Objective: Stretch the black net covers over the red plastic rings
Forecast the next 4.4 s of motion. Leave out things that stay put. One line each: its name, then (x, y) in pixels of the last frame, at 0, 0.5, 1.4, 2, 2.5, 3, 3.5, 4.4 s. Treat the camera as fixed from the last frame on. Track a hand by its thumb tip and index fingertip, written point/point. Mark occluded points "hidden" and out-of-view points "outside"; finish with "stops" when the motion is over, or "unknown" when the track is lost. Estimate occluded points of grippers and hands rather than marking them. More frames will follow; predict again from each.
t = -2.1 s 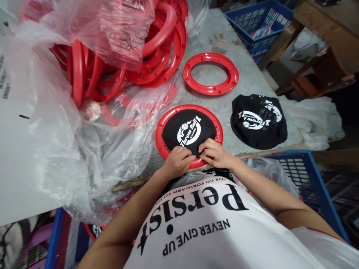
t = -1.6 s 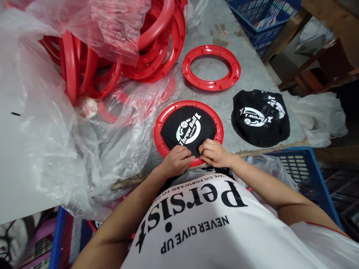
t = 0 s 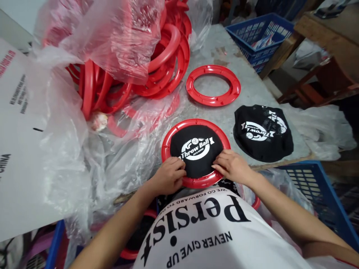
left hand: (182, 174)/(187, 175) (194, 131)/(193, 128) (198, 122)/(197, 123) (198, 121)/(197, 123) (195, 126)/(194, 126) (192, 122)/(193, 124) stops
right hand: (212, 163)/(215, 164) (208, 122)/(206, 121) (205, 123)/(205, 125) (207, 121)/(206, 124) (206, 124)/(205, 124) (201, 121)/(201, 123) stops

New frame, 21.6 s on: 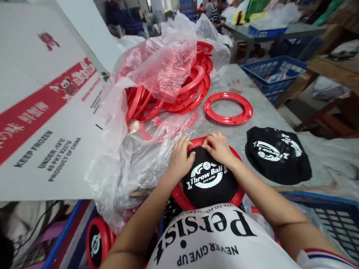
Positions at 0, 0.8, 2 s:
left hand: (192, 152)/(193, 146) (194, 143)/(195, 146) (197, 149)/(198, 148)

